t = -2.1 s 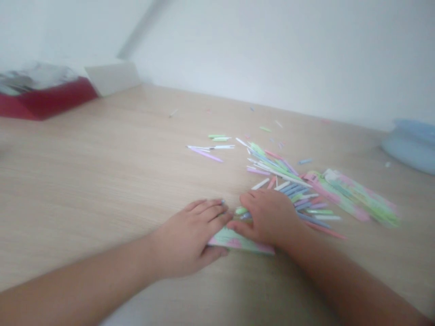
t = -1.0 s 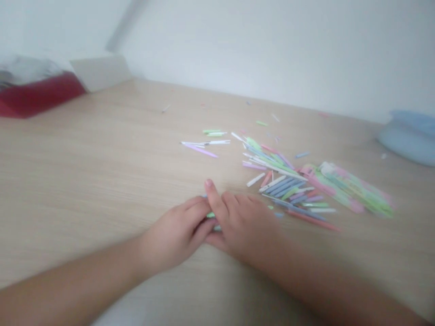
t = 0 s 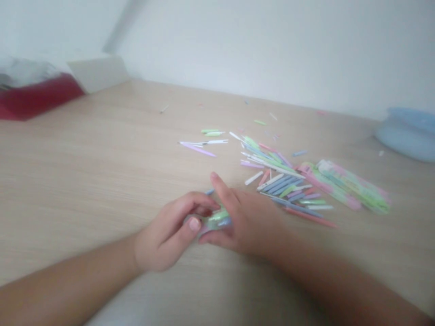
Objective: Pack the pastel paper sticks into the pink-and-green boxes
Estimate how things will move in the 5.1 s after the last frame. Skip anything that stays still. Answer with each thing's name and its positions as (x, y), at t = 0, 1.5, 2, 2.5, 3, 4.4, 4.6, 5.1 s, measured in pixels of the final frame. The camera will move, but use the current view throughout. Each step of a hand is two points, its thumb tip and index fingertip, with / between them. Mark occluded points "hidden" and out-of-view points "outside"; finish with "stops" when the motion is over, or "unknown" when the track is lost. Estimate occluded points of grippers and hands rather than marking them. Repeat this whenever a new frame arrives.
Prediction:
pink-and-green box: hidden (224, 223) (230, 227) (234, 234) (241, 236) (242, 228) (238, 227) (241, 239)
bunch of green and blue sticks: (220, 218) (213, 164) (289, 217) (280, 252) (286, 253) (259, 263) (266, 251) (273, 250)
purple stick: (200, 150) (203, 160) (276, 206) (269, 245) (275, 244) (258, 254) (265, 245) (274, 244)
long blue stick: (209, 193) (209, 193) (209, 193) (209, 193) (202, 198) (189, 205) stops
left hand: (201, 222)/(217, 208) (219, 241)/(224, 207) (219, 247)/(226, 208) (216, 262)/(232, 216) (201, 207)/(204, 196) (222, 282)/(251, 245) (221, 256)/(227, 207) (217, 260)/(224, 212)
right hand: (198, 238)/(210, 175) (207, 165)/(216, 162) (278, 213)/(274, 209) (271, 250)/(260, 230) (275, 257)/(266, 227) (264, 258)/(255, 250) (266, 252)/(257, 230) (266, 252)/(258, 212)

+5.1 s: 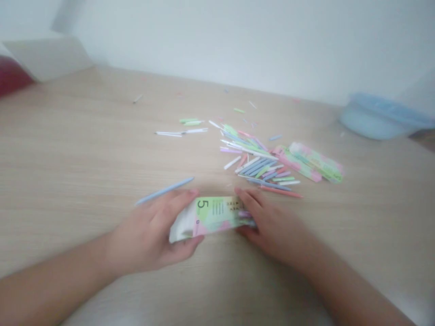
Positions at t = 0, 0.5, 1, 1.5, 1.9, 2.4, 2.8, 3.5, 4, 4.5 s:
pink-and-green box: (217, 215) (189, 228) (211, 232) (227, 223) (222, 208) (229, 215) (228, 210) stops
bunch of green and blue sticks: (247, 221) (239, 254) (303, 224) (281, 200) (283, 195) (277, 211) (276, 208) (273, 205) (270, 205) (266, 206)
purple stick: (245, 215) (236, 243) (302, 215) (278, 196) (282, 190) (286, 197) (290, 192) (332, 187) (328, 190) (307, 188)
left hand: (195, 234)/(195, 189) (195, 256)/(218, 227) (221, 231)/(211, 217) (228, 240)/(225, 206) (222, 222)/(222, 194) (226, 232)/(229, 201) (224, 228)/(226, 197) stops
right hand: (242, 224)/(235, 191) (220, 289)/(216, 231) (324, 187)/(296, 206) (294, 175)/(280, 192) (296, 172)/(288, 186) (291, 184)/(263, 188) (343, 198)/(290, 167) (382, 163)/(353, 192) (362, 172)/(335, 196) (328, 171)/(321, 178)

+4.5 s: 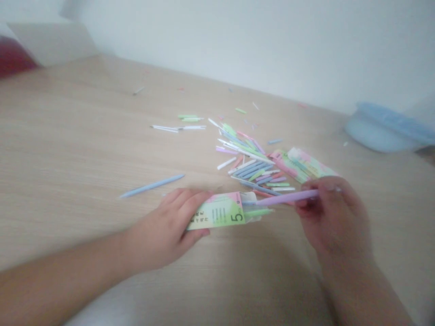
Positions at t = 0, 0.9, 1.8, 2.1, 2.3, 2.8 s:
purple stick: (298, 197) (250, 205) hidden hidden hidden hidden
right hand: (322, 180)/(314, 187) (256, 225)/(253, 185) (263, 216)/(263, 216) (256, 215)/(255, 217) (252, 218)/(252, 222) (250, 223)/(250, 226)

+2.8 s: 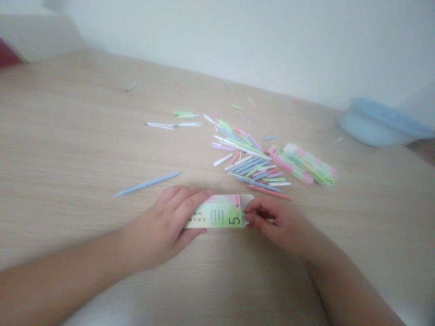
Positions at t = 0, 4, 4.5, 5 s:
long blue stick: (148, 184) (148, 184) (194, 169) (214, 155)
pink-and-green box: (311, 164) (311, 164) (311, 164) (305, 153)
left hand: (203, 227)/(210, 196) (75, 243)/(76, 197) (197, 183)/(195, 157) (209, 176)/(210, 160)
right hand: (247, 217)/(247, 221) (249, 208)/(245, 190) unknown

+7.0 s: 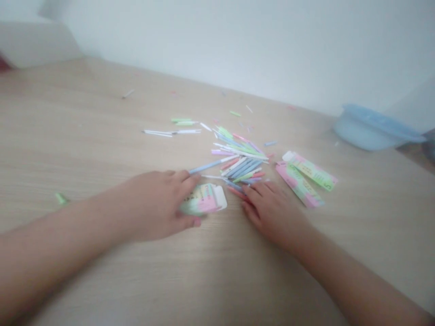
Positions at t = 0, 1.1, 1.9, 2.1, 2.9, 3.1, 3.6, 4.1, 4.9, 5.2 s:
pink-and-green box: (197, 200) (205, 213) (208, 214) (208, 214) (210, 213) (210, 212) (211, 212) (211, 212) (214, 216) (214, 215)
coral red stick: (238, 193) hidden (256, 206) (252, 220) (246, 230) (242, 220) hidden hidden hidden hidden
blue stick: (237, 187) hidden (249, 220) (250, 233) (245, 235) (242, 224) (236, 217) (236, 217) (227, 210) (228, 210)
left hand: (196, 212)/(199, 184) (200, 223)/(214, 202) (203, 223)/(217, 201) (204, 223)/(216, 201) (205, 223)/(216, 202) (204, 223)/(215, 202) (205, 223)/(218, 201) (206, 222)/(217, 201) (207, 226)/(218, 203) (207, 226)/(218, 203)

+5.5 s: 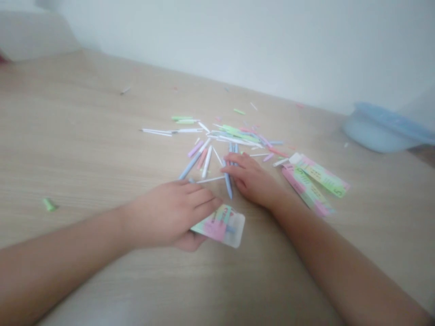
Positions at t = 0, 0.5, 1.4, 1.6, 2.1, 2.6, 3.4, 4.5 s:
long blue stick: (190, 165) (190, 165) (183, 170) (178, 172) (180, 170) (166, 147) (261, 253) (252, 246)
pink-and-green box: (213, 222) (199, 225) (223, 246) (223, 246) (223, 245) (221, 242) (211, 235) (213, 228)
blue stick: (231, 229) (204, 245) hidden hidden hidden hidden hidden hidden
left hand: (203, 229)/(220, 207) (191, 230)/(218, 203) (207, 258)/(228, 226) (207, 259)/(226, 227) (209, 257)/(226, 228) (205, 251)/(229, 222) (205, 261)/(230, 210) (209, 254)/(225, 204)
right hand: (235, 176)/(221, 175) (234, 177)/(219, 173) (193, 161)/(186, 159) (189, 161)/(183, 165) (193, 167)/(192, 167) (185, 153)/(182, 150) (283, 275)/(280, 278) (269, 267)/(273, 269)

